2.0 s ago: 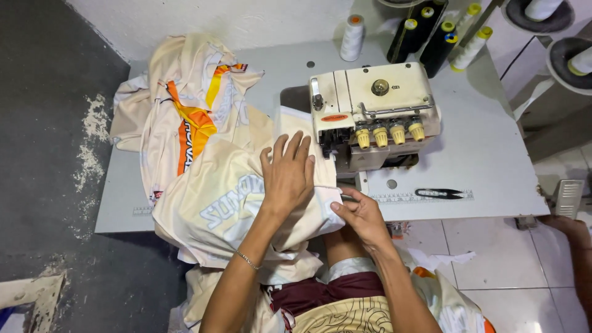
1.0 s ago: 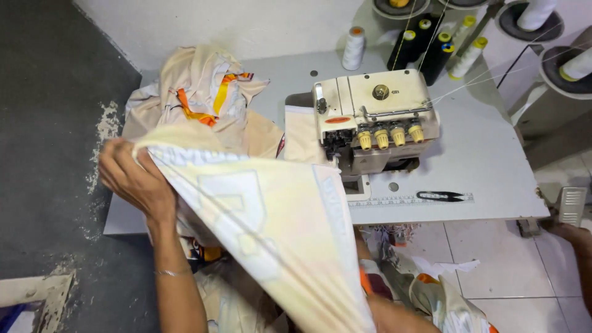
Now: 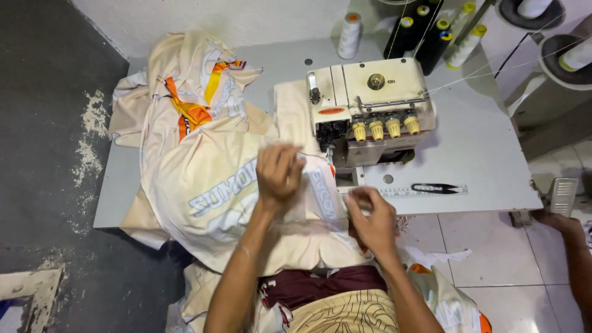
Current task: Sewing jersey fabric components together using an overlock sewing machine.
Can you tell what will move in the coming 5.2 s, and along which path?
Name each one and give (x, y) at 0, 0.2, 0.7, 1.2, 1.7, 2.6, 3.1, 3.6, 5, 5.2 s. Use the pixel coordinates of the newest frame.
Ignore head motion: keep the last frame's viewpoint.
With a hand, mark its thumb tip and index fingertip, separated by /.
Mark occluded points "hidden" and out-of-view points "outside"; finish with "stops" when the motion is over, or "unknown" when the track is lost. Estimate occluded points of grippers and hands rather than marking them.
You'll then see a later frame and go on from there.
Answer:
cream jersey with orange trim, name and number: (245, 194) (243, 195) (241, 197) (241, 195) (240, 197) (237, 191) (239, 188) (243, 187) (246, 189) (251, 182)
left hand: (306, 163)/(304, 152) (337, 228)/(324, 215) (298, 216)/(301, 217) (330, 225)/(322, 226) (304, 143)/(303, 139) (301, 146)/(299, 134) (313, 154)/(301, 131) (309, 146)/(301, 123) (136, 136)/(113, 124) (179, 180)/(164, 177)
right hand: (340, 206)/(347, 195) (334, 184)/(330, 182) (325, 177)/(319, 177) (330, 198)/(324, 186) (329, 190)/(328, 188) (316, 203)/(322, 195) (318, 194)/(323, 187) (313, 218)/(323, 208) (321, 221)/(317, 215) (323, 232)/(320, 226)

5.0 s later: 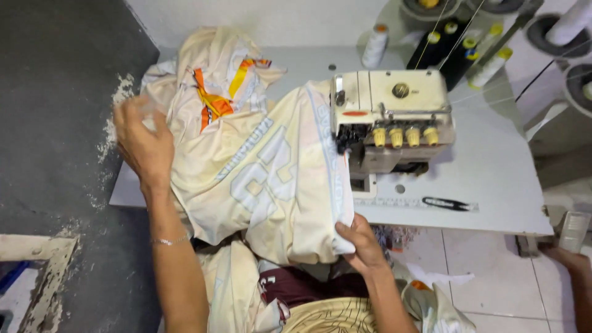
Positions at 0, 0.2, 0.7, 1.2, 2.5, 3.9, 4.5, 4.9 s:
cream jersey with orange trim, name and number: (264, 180) (267, 175) (268, 153) (265, 150) (263, 163) (261, 158) (262, 156) (263, 152)
left hand: (166, 119)/(147, 104) (198, 167)/(184, 162) (260, 87)/(257, 66) (330, 154)/(332, 136) (175, 264)/(192, 225) (206, 226)/(189, 217) (194, 225)/(180, 216) (188, 220)/(168, 207)
right hand: (332, 220)/(328, 213) (333, 231)/(330, 225) (325, 235)/(328, 223) (329, 235)/(332, 221) (324, 248)/(325, 239) (329, 213)/(334, 210) (338, 246)/(354, 226) (336, 238)/(345, 241)

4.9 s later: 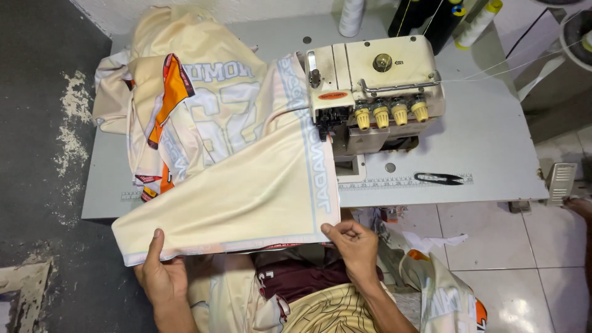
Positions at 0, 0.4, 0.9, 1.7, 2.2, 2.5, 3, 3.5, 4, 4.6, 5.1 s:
cream jersey with orange trim, name and number: (236, 148) (234, 146) (224, 134) (222, 128) (218, 121) (201, 127) (217, 145) (370, 281) (236, 266) (269, 211) (255, 205)
left hand: (161, 233)/(138, 221) (155, 222)/(134, 211) (152, 174)/(130, 164) (315, 159)/(311, 142) (303, 114)/(305, 99) (291, 131)/(276, 106) (291, 192)/(291, 177) (364, 229)/(352, 192) (90, 272)/(124, 248) (185, 119)/(170, 112) (323, 166)/(322, 131)
right hand: (325, 231)/(335, 233) (318, 224)/(337, 212) (312, 190)/(336, 179) (314, 179)/(336, 166) (310, 157)/(331, 153) (310, 159)/(331, 150) (349, 155)/(353, 151) (385, 179)/(387, 171) (348, 276)/(341, 267) (357, 169)/(356, 153) (338, 156)/(335, 162)

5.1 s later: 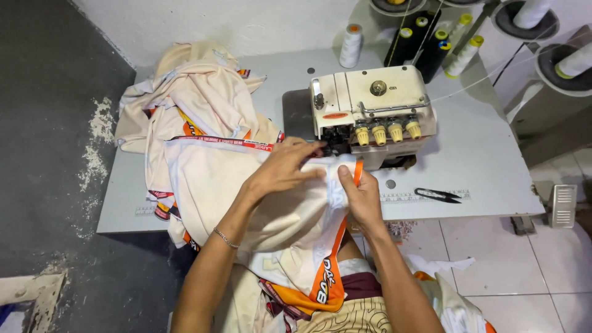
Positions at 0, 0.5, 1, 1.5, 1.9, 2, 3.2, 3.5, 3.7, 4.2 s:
cream jersey with orange trim, name and number: (264, 213) (260, 215) (255, 217) (255, 214) (256, 212) (257, 209) (256, 209) (255, 204) (258, 201) (262, 199)
left hand: (327, 176)/(326, 146) (293, 166)/(286, 162) (290, 159)/(283, 163) (291, 156)/(284, 157) (311, 161)/(303, 154) (314, 159)/(305, 151) (317, 169)/(317, 154) (319, 155)/(315, 140) (316, 143)/(313, 128) (312, 108)/(310, 98)
right hand: (340, 167)/(338, 173) (317, 192)/(321, 193) (332, 191)/(326, 203) (321, 190)/(320, 195) (322, 218)/(320, 220) (316, 224)/(317, 221) (319, 235)/(321, 223) (322, 226)/(326, 216) (323, 216)/(328, 207) (320, 196)/(323, 190)

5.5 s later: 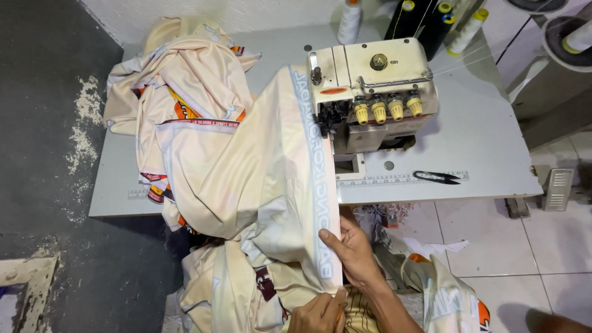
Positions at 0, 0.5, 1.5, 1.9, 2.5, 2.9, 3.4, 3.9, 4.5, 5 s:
cream jersey with orange trim, name and number: (259, 185) (251, 173) (249, 166) (257, 174) (255, 180) (256, 167) (243, 147) (263, 138) (251, 144) (248, 144)
left hand: (340, 302)/(343, 288) (303, 136)/(304, 125) (283, 112)/(276, 94) (292, 246)/(320, 249) (178, 256)/(189, 226) (196, 216)/(183, 198) (195, 107)/(197, 106) (213, 157)/(200, 143) (230, 164)/(188, 137) (223, 160)/(179, 127)
right hand: (321, 235)/(318, 219) (320, 231)/(318, 213) (324, 193)/(322, 191) (323, 222)/(327, 206) (326, 219)/(319, 215) (326, 190)/(321, 192) (327, 161)/(326, 167) (330, 172)/(324, 166) (328, 190)/(336, 180) (334, 198)/(338, 192)

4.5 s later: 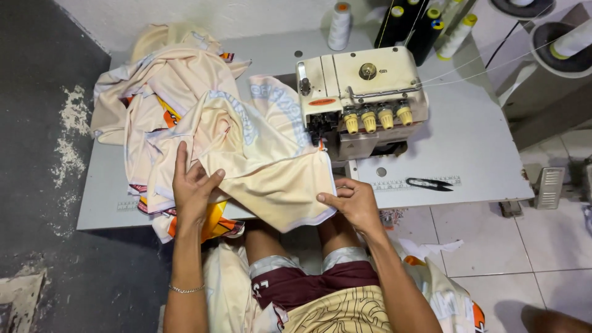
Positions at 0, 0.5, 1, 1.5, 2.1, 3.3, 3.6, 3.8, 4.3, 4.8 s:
cream jersey with orange trim, name and number: (240, 153) (238, 152) (240, 145) (232, 143) (228, 140) (219, 131) (221, 128) (219, 130) stops
left hand: (220, 173)/(177, 146) (212, 170)/(166, 137) (207, 141)/(176, 112) (305, 166)/(301, 151) (303, 156)/(299, 138) (297, 111)/(299, 92) (299, 109)/(301, 90) (284, 108)/(285, 100) (233, 152)/(232, 145) (260, 152)/(259, 138)
right hand: (320, 198)/(327, 188) (326, 206)/(330, 199) (311, 198)/(316, 192) (315, 200)/(331, 188) (313, 187)/(333, 177) (277, 277)/(294, 270) unknown

